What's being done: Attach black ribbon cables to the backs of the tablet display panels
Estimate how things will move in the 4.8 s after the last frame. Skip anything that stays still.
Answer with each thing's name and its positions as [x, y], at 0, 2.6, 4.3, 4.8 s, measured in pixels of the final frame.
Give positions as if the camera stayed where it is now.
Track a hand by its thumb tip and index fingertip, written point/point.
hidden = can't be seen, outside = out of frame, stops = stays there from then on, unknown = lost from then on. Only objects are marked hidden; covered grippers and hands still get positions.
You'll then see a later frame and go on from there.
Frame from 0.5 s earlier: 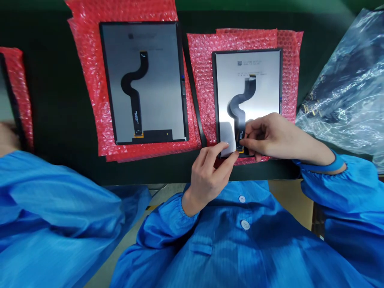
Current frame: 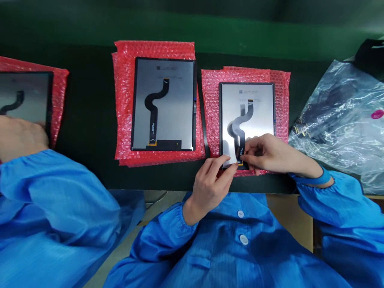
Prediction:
tablet display panel: [247, 125] [260, 145] [166, 118] [180, 116]
black ribbon cable: [235, 130] [252, 147] [149, 119] [168, 116]
red bubble wrap sleeve: [246, 122] [254, 146] [161, 119] [177, 117]
left hand: [232, 169]/[238, 165] [263, 148]/[246, 116] [184, 156]/[176, 125] [143, 130]/[138, 115]

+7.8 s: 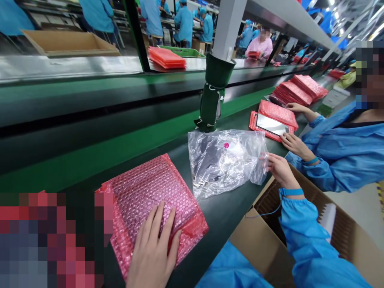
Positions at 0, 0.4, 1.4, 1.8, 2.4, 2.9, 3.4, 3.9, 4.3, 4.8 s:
clear plastic bag of cables: [227, 160] [221, 160] [217, 160] [217, 160] [216, 159] [219, 159] [218, 159] [223, 164] stops
black ribbon cable: hidden hidden hidden hidden hidden hidden hidden [281, 158] [209, 172] [147, 222]
left hand: [176, 234]/[175, 209] [177, 232]/[176, 206] [172, 228]/[173, 210] [170, 228]/[171, 210] [170, 226]/[171, 209] [172, 228]/[173, 209] [172, 226]/[172, 208] [173, 225]/[172, 206] [175, 237]/[176, 211] [140, 225]/[153, 218]
right hand: [265, 154]/[264, 155] [251, 150]/[254, 149] [211, 161]/[214, 150] unknown

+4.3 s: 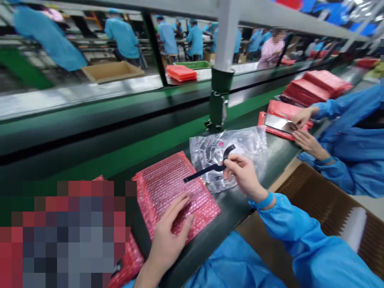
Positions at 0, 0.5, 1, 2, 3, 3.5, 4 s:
black ribbon cable: [216, 167] [166, 204] [171, 214] [182, 200] [175, 203] [180, 176] [185, 159]
left hand: [188, 219]/[189, 199] [161, 204]/[171, 203] [165, 202]/[171, 203] [179, 203]/[179, 195] [171, 205]/[168, 202] [172, 217]/[162, 204] [185, 228]/[189, 223]
right hand: [226, 163]/[229, 164] [170, 198]/[180, 200] [183, 201]/[188, 204] [191, 209]/[202, 213] [181, 215]/[189, 217] [185, 191]/[194, 188] [187, 173]/[192, 172]

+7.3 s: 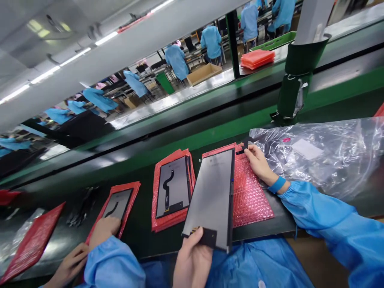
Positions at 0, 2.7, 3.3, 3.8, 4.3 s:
black ribbon cable: hidden [237, 148] [240, 154] [230, 187] [229, 190]
tablet display panel: [211, 198] [235, 183] stops
left hand: [204, 225]/[201, 208] [240, 248]/[249, 239] [241, 225]/[241, 215] [239, 229]/[241, 221] [239, 229]/[240, 223]
right hand: [244, 150]/[245, 153] [235, 171]/[237, 166] [242, 168]/[247, 166] [239, 204]/[240, 203] [241, 210]/[241, 212]

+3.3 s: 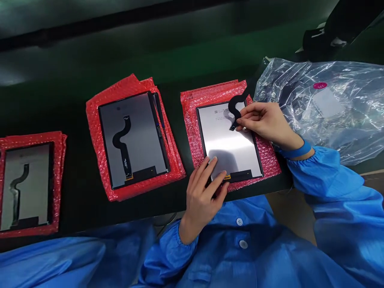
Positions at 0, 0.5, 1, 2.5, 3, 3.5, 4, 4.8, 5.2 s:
black ribbon cable: [235, 101] [217, 145] [215, 149] [217, 151] [219, 155] [221, 154] [217, 155] [216, 154] [217, 157]
left hand: [225, 182]/[227, 174] [223, 185]/[226, 179] [223, 185]/[225, 182] [228, 184]/[226, 179] [234, 184]/[232, 179] [234, 185]/[235, 178] [231, 185]/[230, 179] [228, 181]/[227, 177] [207, 169]/[214, 155]
right hand: [235, 122]/[240, 119] [227, 164]/[229, 163] [228, 169]/[230, 172] [230, 170]/[232, 171] [226, 174]/[232, 170] [234, 172]/[234, 171] [230, 172]/[233, 174] [228, 170]/[230, 172] [224, 173]/[230, 173]

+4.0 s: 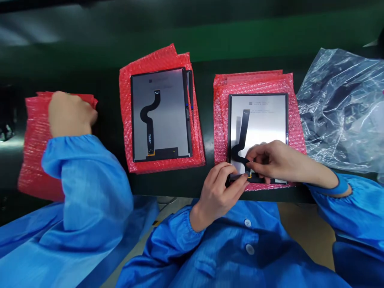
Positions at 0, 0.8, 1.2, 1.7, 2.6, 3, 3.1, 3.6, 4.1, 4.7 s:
black ribbon cable: [238, 149] [237, 147] [238, 151] [241, 148] [235, 133] [236, 136] [244, 137] [254, 140] [248, 139] [247, 134]
left hand: [246, 182]/[247, 176] [245, 178]/[245, 173] [227, 160]/[239, 148] [234, 153]/[244, 140] [244, 141]/[242, 135] [251, 142]/[247, 136] [255, 144]/[251, 139] [261, 153]/[259, 147] [257, 151]/[254, 144] [240, 182]/[246, 173]
right hand: [249, 169]/[251, 172] [247, 167]/[248, 169] [243, 169]/[249, 170] [244, 162]/[250, 164] [248, 159]/[245, 156] [245, 174]/[245, 167] [244, 177]/[250, 170] [253, 176]/[260, 174] [250, 179]/[258, 176] [251, 167]/[258, 168]

